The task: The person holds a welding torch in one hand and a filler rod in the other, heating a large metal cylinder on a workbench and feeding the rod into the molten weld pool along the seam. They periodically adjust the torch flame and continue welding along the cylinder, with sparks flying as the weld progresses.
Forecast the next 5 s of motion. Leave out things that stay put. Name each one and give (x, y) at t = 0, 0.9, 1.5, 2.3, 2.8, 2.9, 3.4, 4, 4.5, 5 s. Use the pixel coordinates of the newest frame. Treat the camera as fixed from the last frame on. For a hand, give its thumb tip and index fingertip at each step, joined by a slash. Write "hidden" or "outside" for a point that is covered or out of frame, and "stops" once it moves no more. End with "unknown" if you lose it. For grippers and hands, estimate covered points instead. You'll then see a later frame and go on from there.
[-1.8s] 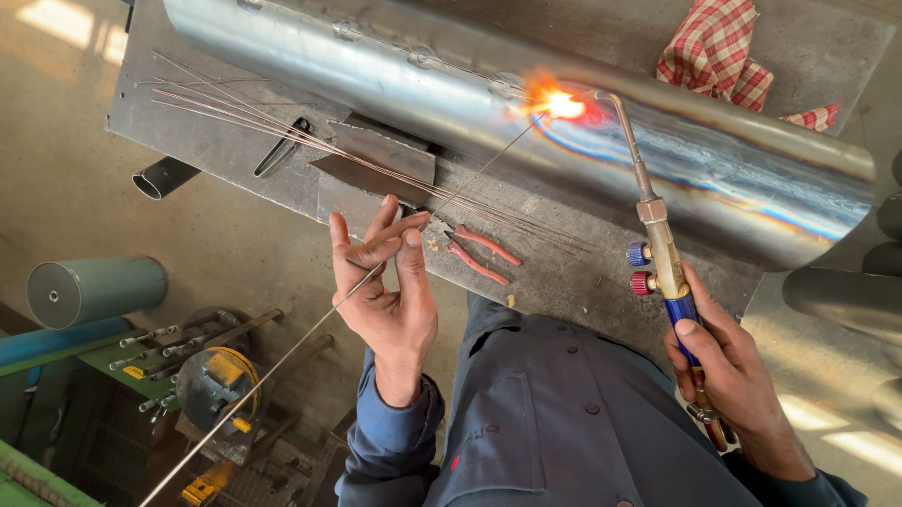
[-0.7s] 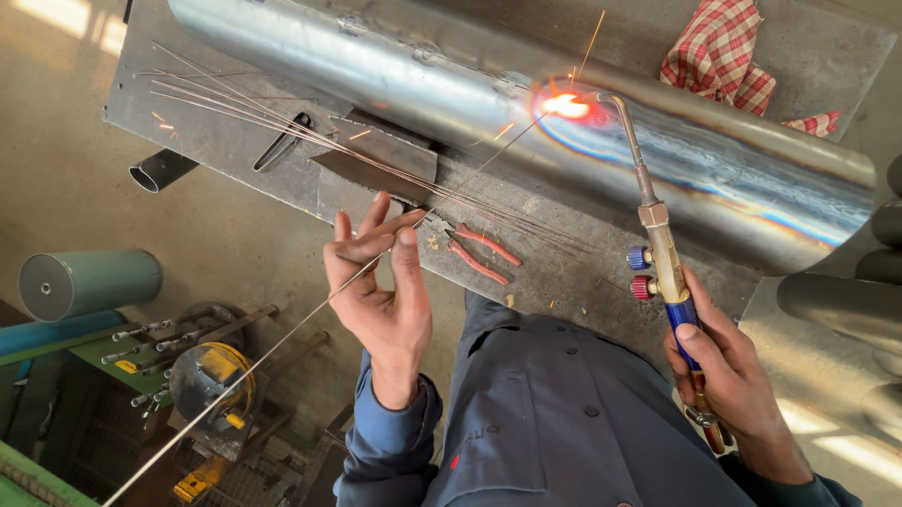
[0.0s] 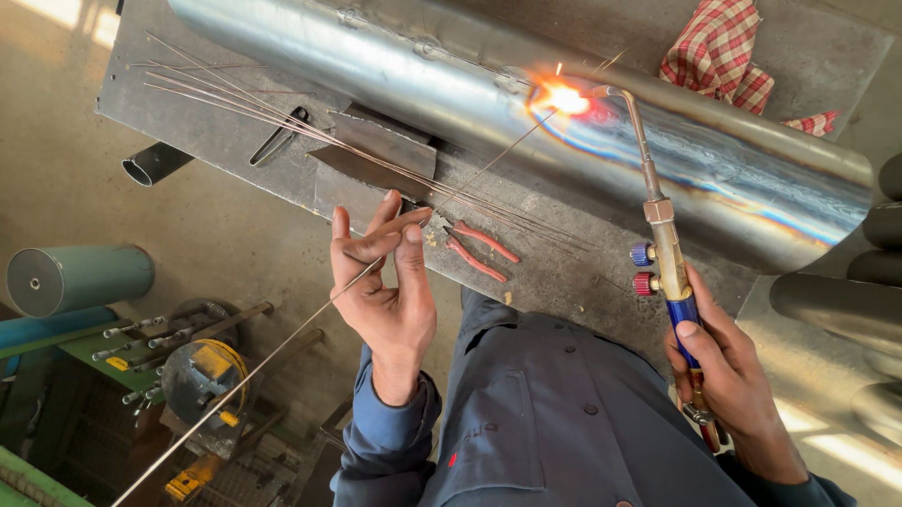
long thin filler rod: (345, 289) (342, 283) (342, 282) (342, 278) (336, 280) (334, 282) (327, 285) (339, 282) (333, 282) (330, 281)
left hand: (410, 228)/(394, 240) (410, 222)/(393, 233) (409, 219)/(394, 227) (409, 213)/(396, 224) (407, 213)/(390, 226) (407, 213)/(390, 226) (396, 224)/(383, 233) (405, 220)/(387, 234) (403, 216)/(384, 228) (401, 213)/(383, 225)

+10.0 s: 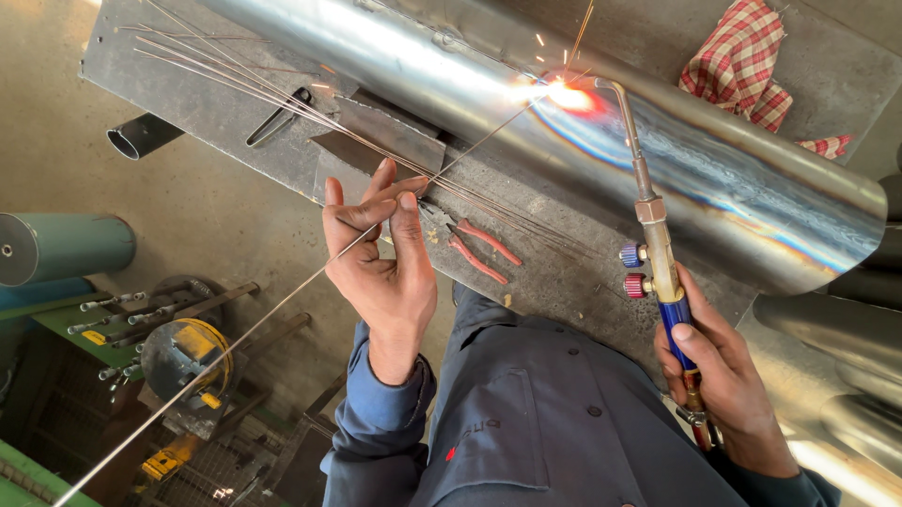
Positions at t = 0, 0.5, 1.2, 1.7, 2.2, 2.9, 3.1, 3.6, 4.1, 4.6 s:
long thin filler rod: (326, 266) (318, 271) (325, 268) (322, 266) (319, 264) (319, 260) (319, 260) (320, 262) (320, 259) (308, 257)
left hand: (406, 195)/(389, 208) (396, 202)/(379, 215) (407, 196)/(390, 209) (405, 192)/(387, 204) (404, 188)/(388, 201) (404, 184)/(387, 197) (405, 184)/(388, 196) (407, 184)/(391, 194) (408, 181)/(394, 188) (405, 177)/(395, 185)

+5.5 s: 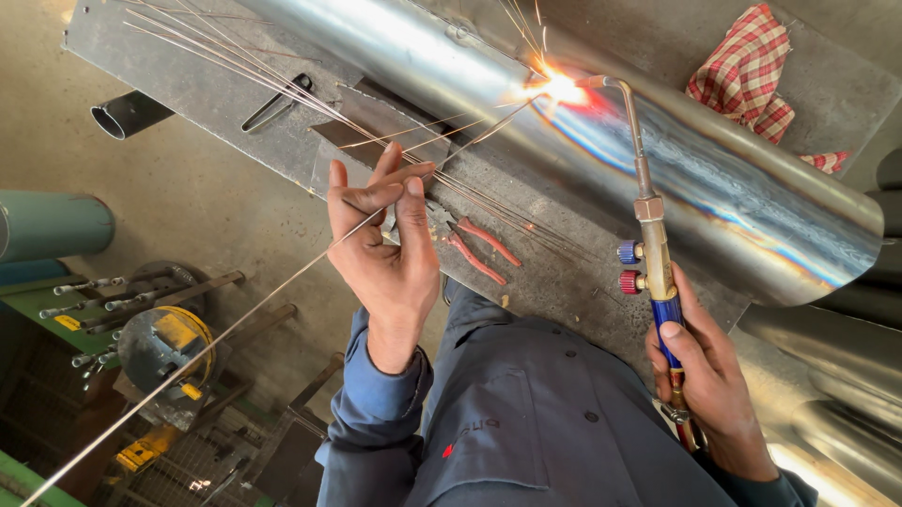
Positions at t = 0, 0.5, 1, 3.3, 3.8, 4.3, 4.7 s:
brass welding torch with blue handle: (657, 256) (653, 251) (650, 252) hidden (791, 437) outside outside
long thin filler rod: (317, 259) (317, 259) (314, 257) (190, 328) (249, 283) (244, 311) (194, 319)
left hand: (414, 181)/(397, 193) (416, 178)/(400, 189) (413, 179)/(398, 189) (404, 172)/(415, 156) (340, 216)/(370, 219) (270, 298)/(301, 299) (240, 295)/(278, 293)

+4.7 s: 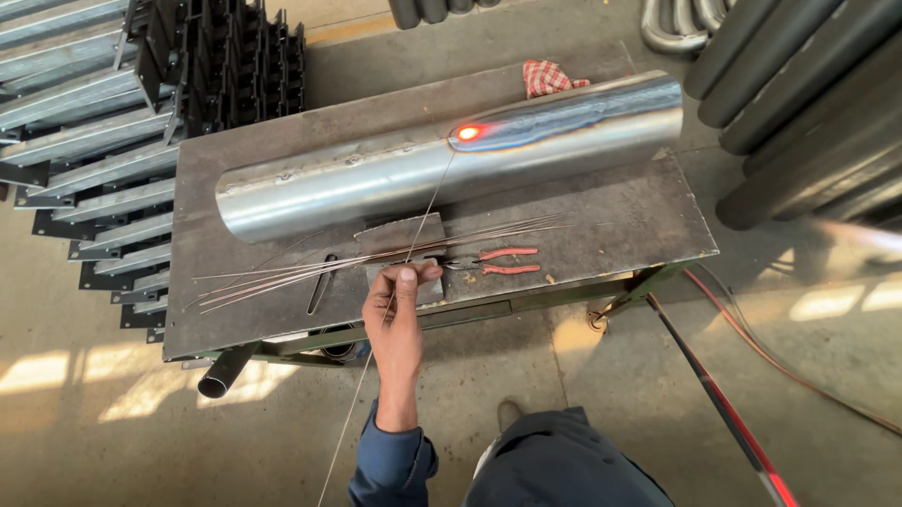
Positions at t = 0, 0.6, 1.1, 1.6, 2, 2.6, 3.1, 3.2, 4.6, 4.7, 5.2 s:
brass welding torch with blue handle: (822, 346) (749, 300) (692, 263) (585, 195) (571, 189) (557, 232) (573, 192) (575, 193) (545, 224) stops
long thin filler rod: (386, 320) (369, 321) (365, 296) (346, 234) (350, 219) (353, 211) (337, 247) (334, 248) (327, 210) stops
left hand: (406, 273)/(422, 274) (387, 286)/(392, 276) (354, 326)/(357, 315) (337, 249)/(338, 242) (358, 216)/(364, 210) (374, 204)/(376, 197) (388, 205)/(378, 196) (387, 206)/(376, 196) (351, 193)/(342, 197) stops
right hand: (848, 446)/(844, 413) (813, 450)/(817, 418) (702, 346)/(707, 305) (600, 235)/(597, 207) (588, 234)/(585, 209) (556, 282)/(569, 254) (592, 232)/(588, 208) (595, 233)/(590, 210) (557, 266)/(563, 238) stops

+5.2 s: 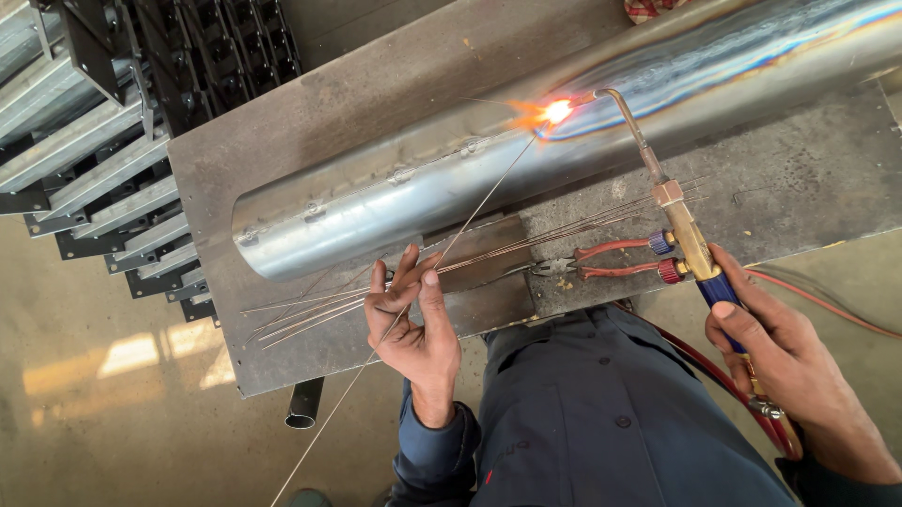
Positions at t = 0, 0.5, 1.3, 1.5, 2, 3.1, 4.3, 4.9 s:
left hand: (430, 275)/(419, 288) (434, 269)/(424, 283) (436, 267)/(427, 282) (434, 267)/(426, 283) (436, 265)/(429, 280) (436, 266)/(427, 280) (438, 261)/(426, 276) (438, 260)/(425, 270)

